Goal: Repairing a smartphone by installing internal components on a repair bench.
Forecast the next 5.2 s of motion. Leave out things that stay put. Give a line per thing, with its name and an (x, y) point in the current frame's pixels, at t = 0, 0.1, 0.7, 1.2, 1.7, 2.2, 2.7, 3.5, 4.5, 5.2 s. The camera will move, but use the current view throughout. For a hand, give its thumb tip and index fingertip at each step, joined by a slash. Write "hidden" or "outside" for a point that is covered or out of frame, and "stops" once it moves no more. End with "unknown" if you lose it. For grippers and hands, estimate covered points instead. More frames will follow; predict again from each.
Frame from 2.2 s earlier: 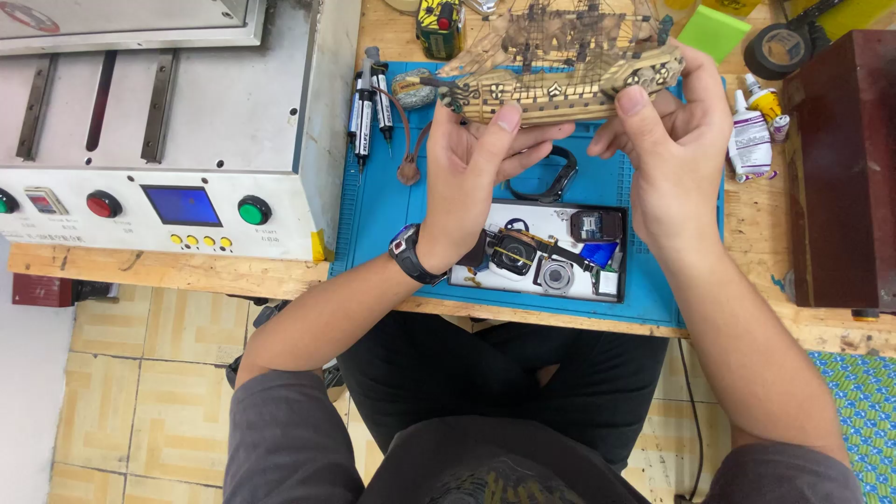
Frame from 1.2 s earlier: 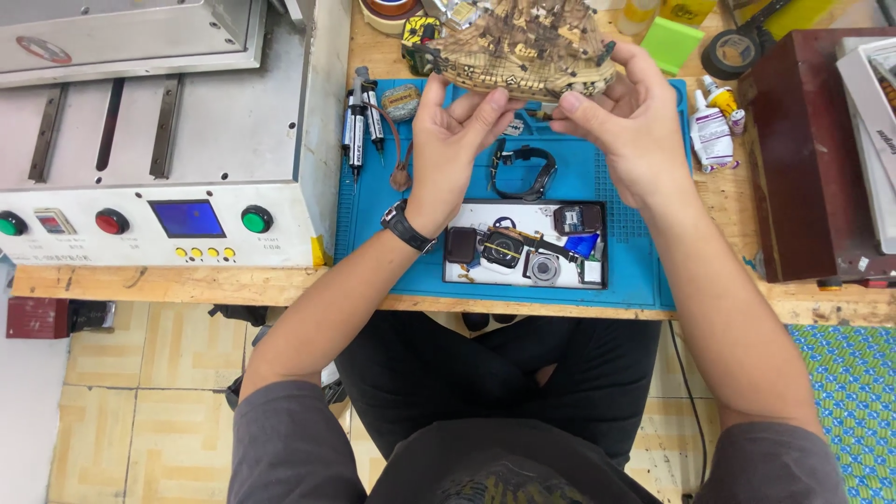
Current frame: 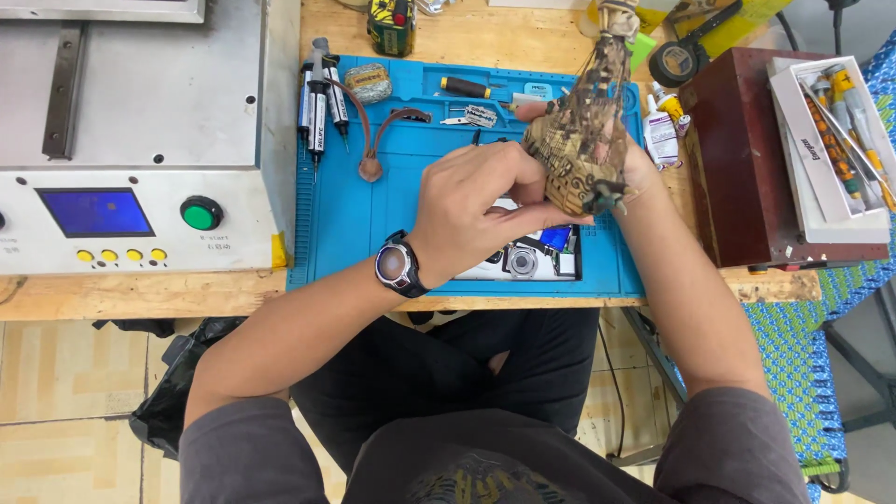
wooden model sailing ship: (581, 140) (585, 143) (589, 158) (584, 160) (561, 131) (547, 104) (553, 87) (540, 81) (538, 32) (516, 12)
left hand: (585, 221)/(531, 201) (580, 220)/(534, 203) (583, 223)/(539, 215) (578, 219)/(541, 218) (588, 214)/(534, 199) (571, 180)/(520, 171) (562, 154)/(513, 140) (555, 144)/(504, 141) (524, 91)/(511, 107) (550, 197)/(523, 184)
right hand: (589, 145)/(523, 111) (603, 160)/(521, 112) (600, 160)/(522, 109) (609, 156)/(526, 101) (577, 145)/(513, 124) (571, 138)/(511, 129) (591, 120)/(539, 106) (601, 102)/(537, 96) (580, 94)/(579, 45) (543, 50)/(576, 11)

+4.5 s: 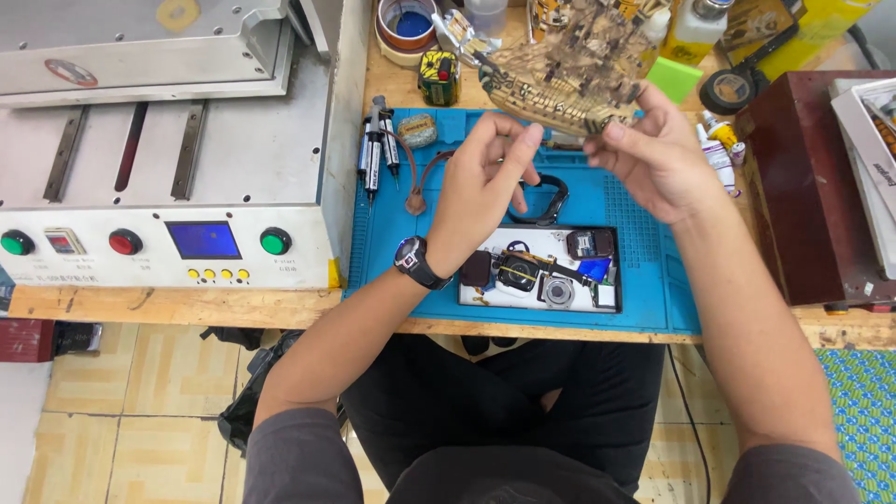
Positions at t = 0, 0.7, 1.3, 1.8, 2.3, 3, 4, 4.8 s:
wooden model sailing ship: (563, 81) (553, 62) (550, 58) (552, 60) stops
black wristwatch with yellow-marked strap: (539, 199) (539, 199) (539, 199) (539, 199) (539, 199) (539, 199) (552, 155) (550, 147)
left hand: (535, 136)/(530, 150) (577, 230)/(552, 218) (578, 225)/(556, 214) (582, 232)/(560, 227) (578, 231)/(561, 223) (549, 169)/(527, 174) (524, 119)/(529, 105) (540, 141)/(550, 110)
right hand: (604, 134)/(605, 89) (578, 94)/(610, 57) (574, 91)/(601, 47) (577, 93)/(600, 47) (576, 96)/(598, 48) (594, 147)/(601, 131) (565, 187)/(568, 163) (551, 212)/(554, 189)

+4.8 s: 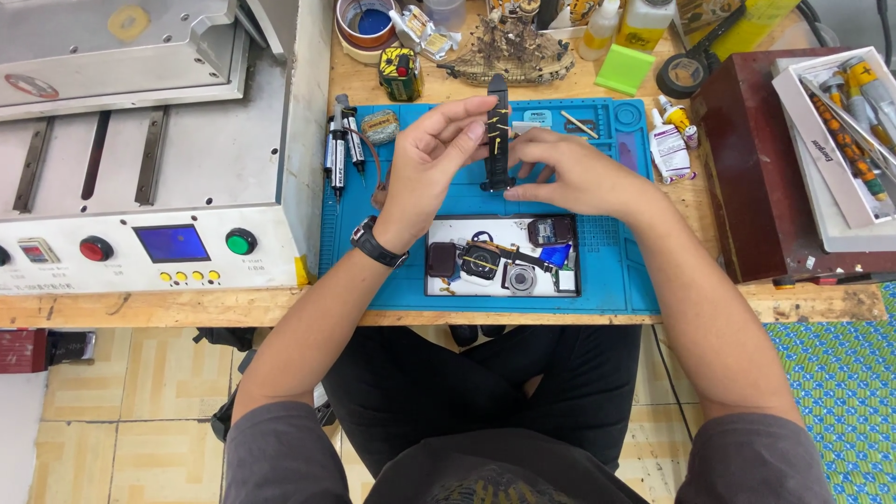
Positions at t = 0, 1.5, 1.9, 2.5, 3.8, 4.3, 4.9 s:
black wristwatch with yellow-marked strap: (497, 137) (512, 174) stops
left hand: (484, 132)/(491, 101) (502, 188)/(506, 173) (505, 193)/(509, 175) (491, 158)/(486, 107) (521, 213)/(517, 208) (510, 206)/(511, 203) (507, 207)/(507, 203)

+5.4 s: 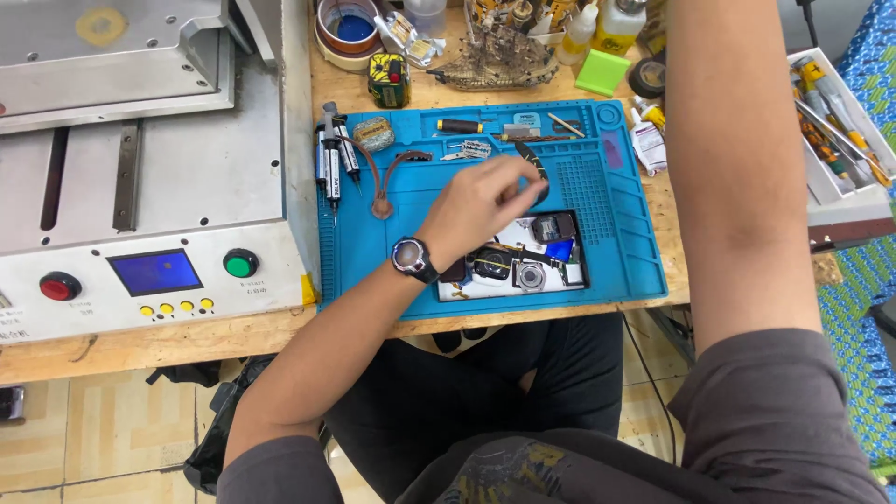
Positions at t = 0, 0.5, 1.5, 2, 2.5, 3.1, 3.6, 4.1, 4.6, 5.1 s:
metal scissors with brass handles: hidden (556, 262) outside outside (605, 479) (591, 427) (674, 362) (710, 275) (657, 234) (651, 230)
tiny thin yellow strip: hidden hidden (569, 462) hidden hidden hidden (559, 408) (559, 437) (503, 346) (529, 127)
left hand: (536, 184)/(538, 183) (488, 119)/(479, 133) (562, 459)/(569, 452) (541, 441)/(547, 437) (580, 442)/(584, 437) (581, 437)/(584, 440) (549, 415)/(555, 413) (548, 442)/(553, 442) (490, 351)/(498, 348) (517, 127)/(519, 124)
right hand: outside/(551, 10) (601, 248)/(586, 290) outside outside outside/(570, 477) (622, 477)/(562, 427) (662, 389)/(663, 347) (707, 308)/(702, 272) (663, 262)/(659, 231) (667, 264)/(655, 231)

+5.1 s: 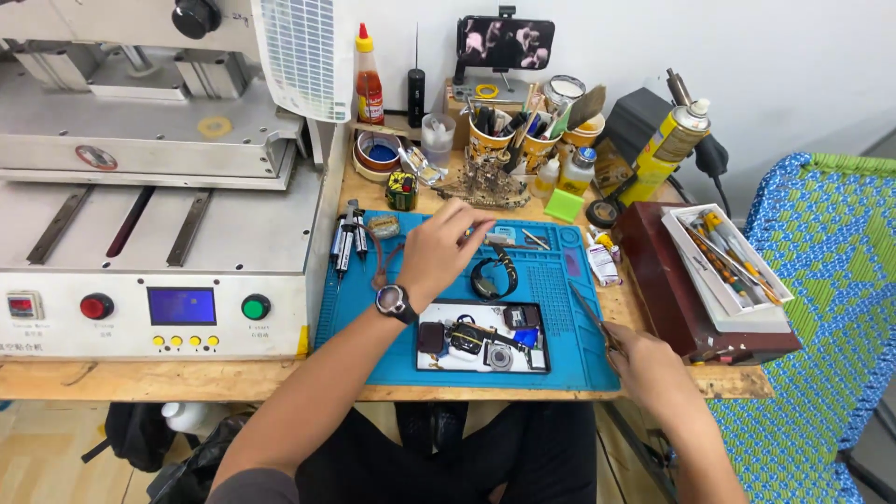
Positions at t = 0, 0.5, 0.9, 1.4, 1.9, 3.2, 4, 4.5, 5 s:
metal scissors with brass handles: (599, 323) (582, 272) (568, 259) (586, 253) (616, 244) stops
tiny thin yellow strip: (496, 221) (494, 233) (490, 231) (494, 226) (499, 235) hidden (506, 237) (506, 239) (498, 239)
left hand: (487, 220)/(488, 219) (487, 233)/(490, 232) (483, 232)/(486, 229) (485, 227)/(486, 221) (497, 239)/(495, 234) (500, 256)/(509, 261) (498, 241)/(508, 234) (498, 241)/(509, 236) (496, 246)/(498, 235)
right hand: (614, 355)/(604, 326) (590, 303)/(592, 283) (579, 289)/(584, 271) (509, 243)/(502, 219) (503, 235)/(502, 227) (497, 272)/(495, 269) (508, 241)/(505, 238) stops

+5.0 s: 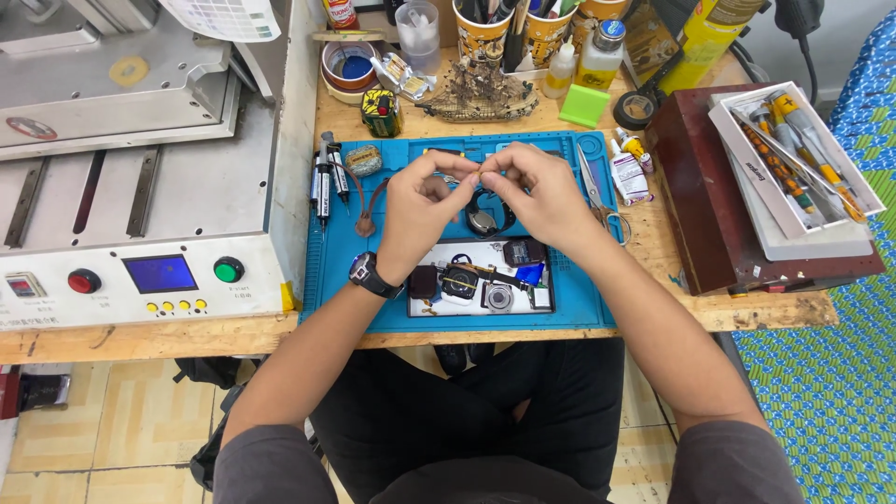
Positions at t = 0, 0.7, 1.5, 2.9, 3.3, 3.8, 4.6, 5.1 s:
tiny thin yellow strip: (479, 169) (487, 173) (484, 174) (490, 184) (489, 185) (491, 188) (490, 178) (490, 178)
left hand: (474, 179)/(476, 165) (479, 177)/(481, 173) (477, 175)/(478, 169) (480, 183)/(483, 176) (480, 185)/(485, 179) (485, 190)/(486, 188) (491, 196)/(493, 165) (481, 184)/(484, 180)
right hand: (488, 172)/(483, 171) (493, 172)/(489, 178) (484, 173)/(482, 163) (495, 186)/(490, 175) (492, 188)/(487, 182) (491, 189)/(491, 184) (491, 178)/(492, 185) (494, 175)/(498, 181)

